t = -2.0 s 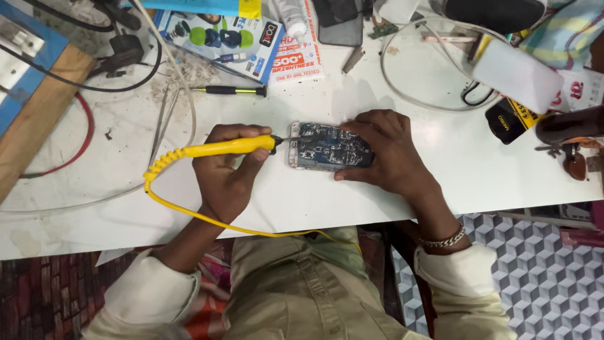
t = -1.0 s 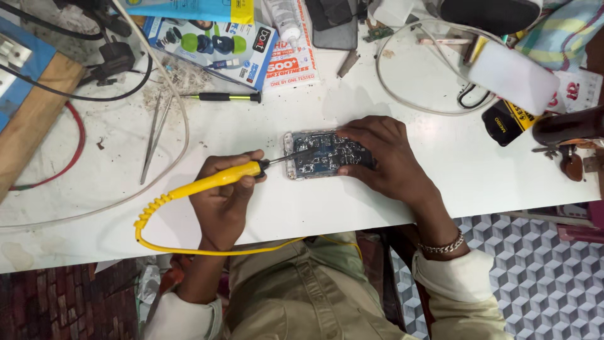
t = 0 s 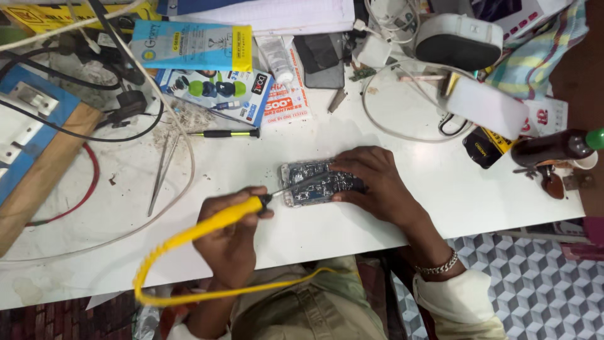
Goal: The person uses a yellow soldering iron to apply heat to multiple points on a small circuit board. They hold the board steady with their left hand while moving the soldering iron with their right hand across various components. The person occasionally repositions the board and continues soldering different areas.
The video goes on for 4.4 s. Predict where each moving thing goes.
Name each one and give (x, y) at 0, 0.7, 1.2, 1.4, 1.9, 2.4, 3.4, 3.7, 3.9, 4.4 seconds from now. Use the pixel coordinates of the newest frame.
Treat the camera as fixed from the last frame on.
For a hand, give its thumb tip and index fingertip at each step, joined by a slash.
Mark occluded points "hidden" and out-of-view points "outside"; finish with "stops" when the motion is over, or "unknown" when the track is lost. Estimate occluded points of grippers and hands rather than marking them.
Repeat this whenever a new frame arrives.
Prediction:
yellow soldering iron: (231, 214) (242, 219) (238, 201) (242, 203) (242, 203) (241, 208) (298, 265) (345, 280) (285, 256) (242, 185)
left hand: (258, 215)/(250, 200) (273, 212)/(260, 202) (262, 200)/(252, 188) (265, 202)/(258, 189) (268, 203)/(259, 190) (266, 205)/(256, 190) (318, 241)/(303, 221) (361, 263)/(350, 237) (322, 236)/(314, 218) (252, 180)/(255, 168)

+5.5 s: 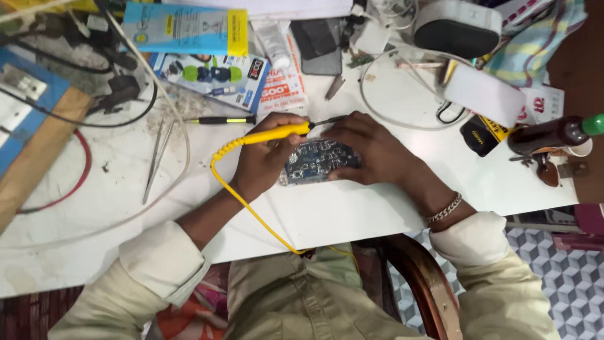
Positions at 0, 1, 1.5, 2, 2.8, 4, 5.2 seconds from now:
yellow soldering iron: (276, 133) (291, 202) (281, 186) (284, 183) (290, 185) (433, 109) (428, 117)
left hand: (299, 137)/(300, 122) (323, 197)/(312, 171) (318, 186)/(298, 158) (318, 186)/(301, 159) (318, 185)/(301, 158) (310, 188)/(305, 148) (310, 187)/(305, 148)
right hand: (332, 181)/(326, 138) (340, 153)/(348, 131) (345, 138)/(355, 127) (528, 75)/(568, 40) (307, 178)/(308, 149) (402, 117)/(396, 110) (395, 124)/(391, 113)

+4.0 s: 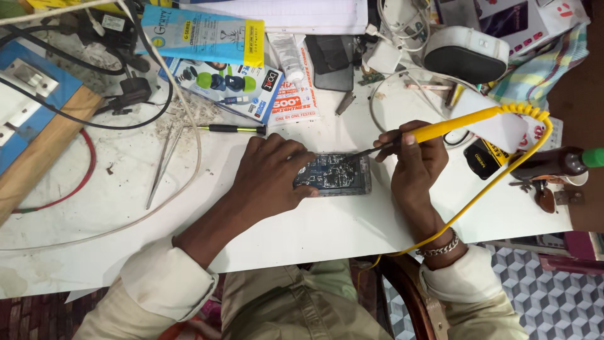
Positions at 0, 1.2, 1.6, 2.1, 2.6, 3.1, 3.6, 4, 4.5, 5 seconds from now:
yellow soldering iron: (442, 128) (437, 136) (440, 136) (440, 134) (433, 135) (427, 143) (425, 145) (424, 147) (428, 134) (334, 188)
circuit board in phone frame: (329, 175) (332, 174) (330, 173) (330, 174) (330, 172) (330, 171) (330, 171) (330, 171) (330, 175) (318, 171)
left hand: (315, 198)/(311, 159) (315, 197)/(312, 159) (314, 198)/(309, 158) (315, 197)/(309, 158) (316, 197)/(309, 157) (316, 195)/(310, 157) (316, 194)/(311, 156) (315, 195)/(310, 156) (316, 195)/(310, 156) (327, 177)/(317, 143)
right hand: (411, 134)/(404, 127) (404, 141)/(400, 130) (406, 142)/(403, 131) (408, 143)/(403, 130) (403, 142)/(398, 130) (393, 148)/(390, 136) (389, 149)/(387, 135) (389, 150)/(385, 138) (392, 143)/(386, 130) (319, 175)/(323, 153)

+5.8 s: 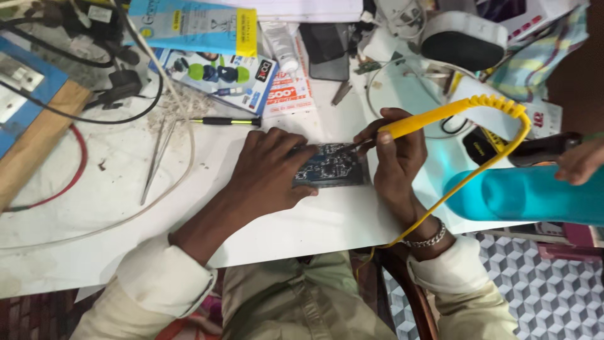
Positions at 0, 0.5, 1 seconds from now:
yellow soldering iron: (420, 120) (422, 118) (412, 142)
left hand: (313, 198)/(313, 149) (308, 184)/(311, 149) (317, 183)/(319, 141)
right hand: (385, 133)/(385, 113) (394, 130)/(391, 112) (374, 151)/(375, 130)

